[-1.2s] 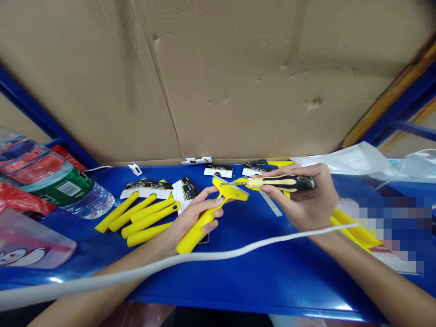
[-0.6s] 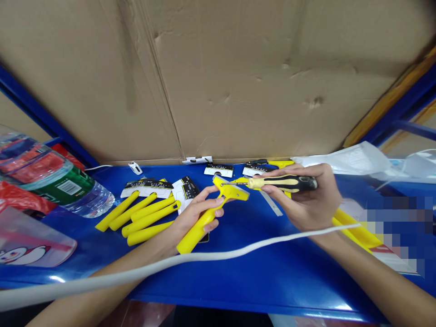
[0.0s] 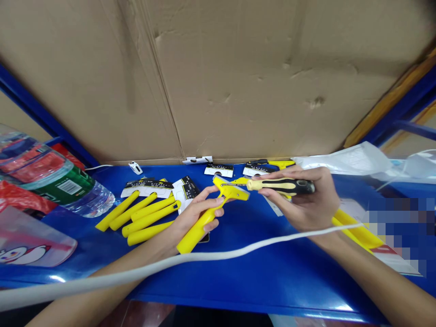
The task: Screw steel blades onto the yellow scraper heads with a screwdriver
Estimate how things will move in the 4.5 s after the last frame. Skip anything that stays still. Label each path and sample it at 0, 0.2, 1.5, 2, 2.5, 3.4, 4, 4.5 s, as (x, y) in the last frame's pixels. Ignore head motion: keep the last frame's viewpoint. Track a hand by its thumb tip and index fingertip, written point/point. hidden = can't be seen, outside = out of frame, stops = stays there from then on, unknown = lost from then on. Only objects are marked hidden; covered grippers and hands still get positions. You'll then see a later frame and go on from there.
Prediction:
left hand: (223, 199)/(220, 189) (222, 197)/(219, 186) (226, 199)/(221, 188) (227, 199)/(220, 188) stops
right hand: (259, 191)/(285, 180) (255, 199)/(283, 185) (255, 200)/(262, 187) (257, 200)/(273, 188) (263, 198)/(279, 177) (261, 192)/(276, 182) (258, 192)/(273, 175) (261, 194)/(276, 173)

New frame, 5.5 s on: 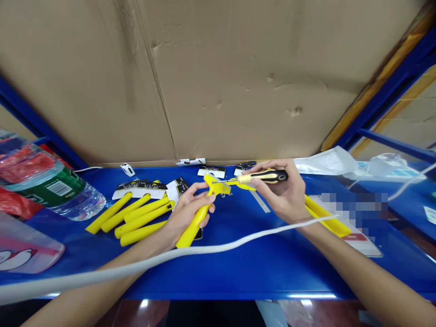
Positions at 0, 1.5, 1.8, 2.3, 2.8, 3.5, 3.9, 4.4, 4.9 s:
black and yellow screwdriver: (259, 177) (258, 179) (256, 181) (256, 179) (258, 178) (259, 186) (260, 180) (256, 181) (256, 181)
right hand: (251, 181)/(264, 170) (253, 181)/(258, 171) (251, 188)/(257, 181) (251, 185)/(254, 175) (252, 183)/(254, 175) (253, 194)/(246, 185) (250, 182)/(258, 169) (247, 181)/(255, 178) (248, 183)/(254, 177)

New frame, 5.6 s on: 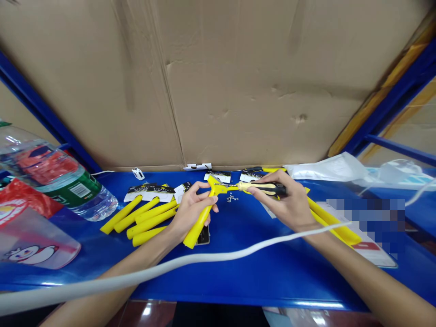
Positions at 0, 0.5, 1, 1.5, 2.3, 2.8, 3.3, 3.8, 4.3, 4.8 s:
yellow scraper with steel blade: (207, 209) (204, 207) (205, 208) (205, 206) (205, 205) (200, 202) (203, 206) stops
black and yellow screwdriver: (260, 188) (256, 187) (256, 188) (254, 190) (249, 181) (229, 154) (224, 150) (220, 151) stops
left hand: (223, 196)/(211, 188) (220, 193)/(207, 185) (222, 194)/(209, 186) (221, 193)/(208, 185) (219, 195)/(210, 187) (212, 189)/(205, 182) (215, 194)/(210, 185) stops
right hand: (250, 188)/(261, 184) (251, 186)/(250, 188) (252, 188)/(249, 186) (253, 191)/(245, 188) (247, 186)/(247, 180) (218, 151)/(223, 145) (218, 154)/(212, 137) (211, 159)/(210, 141) (211, 162)/(210, 146) (212, 164)/(208, 147)

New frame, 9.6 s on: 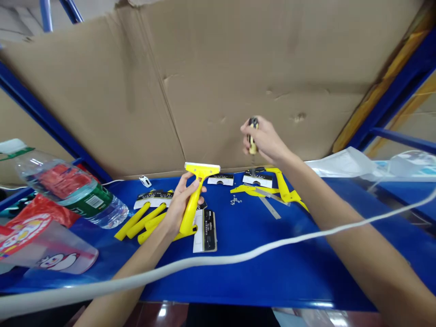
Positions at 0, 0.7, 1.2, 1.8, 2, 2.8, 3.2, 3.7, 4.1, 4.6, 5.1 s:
yellow scraper with steel blade: (195, 193) (182, 183) (179, 137) (193, 119) (196, 119) (220, 158) (219, 149) (212, 157) (209, 155) (220, 143) (225, 150)
black and yellow screwdriver: (253, 138) (228, 172) (228, 162) (224, 161) (224, 162) (240, 136) (239, 140) (241, 152) (231, 154) (235, 144) (237, 146)
black and white card sleeve: (221, 179) (219, 178) (215, 163) (206, 147) (206, 150) (212, 137) (216, 124) (212, 159) (201, 160) (211, 128) (215, 124)
left hand: (201, 181)/(195, 174) (184, 173)/(178, 166) (182, 126)/(167, 120) (200, 107)/(179, 94) (202, 108)/(181, 97) (211, 144)/(213, 141) (213, 124)/(211, 126) (217, 135)/(217, 129) (203, 113)/(205, 116) (212, 139)/(206, 117) (208, 127)/(206, 121)
right hand: (238, 125)/(240, 127) (227, 188)/(226, 170) (230, 166)/(225, 163) (235, 161)/(221, 162) (232, 163)/(221, 164) (226, 141)/(234, 134) (218, 146)/(223, 150) (221, 164)/(218, 161) (215, 162)/(212, 156) (219, 151)/(225, 146) (216, 155)/(213, 141)

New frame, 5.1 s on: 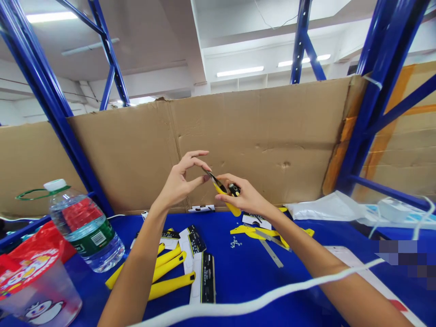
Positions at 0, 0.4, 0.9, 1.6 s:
yellow scraper with steel blade: (224, 193) (219, 178) (225, 210) (188, 287)
black and yellow screwdriver: (234, 190) (236, 186) (230, 198) (257, 205)
black and white card sleeve: (216, 180) (216, 180) (210, 190) (217, 282)
left hand: (211, 176)/(210, 171) (209, 163)/(217, 158) (218, 193)/(217, 182) (215, 279)/(223, 286)
right hand: (217, 197)/(215, 184) (222, 190)/(220, 181) (215, 211)/(221, 203) (257, 224)/(262, 217)

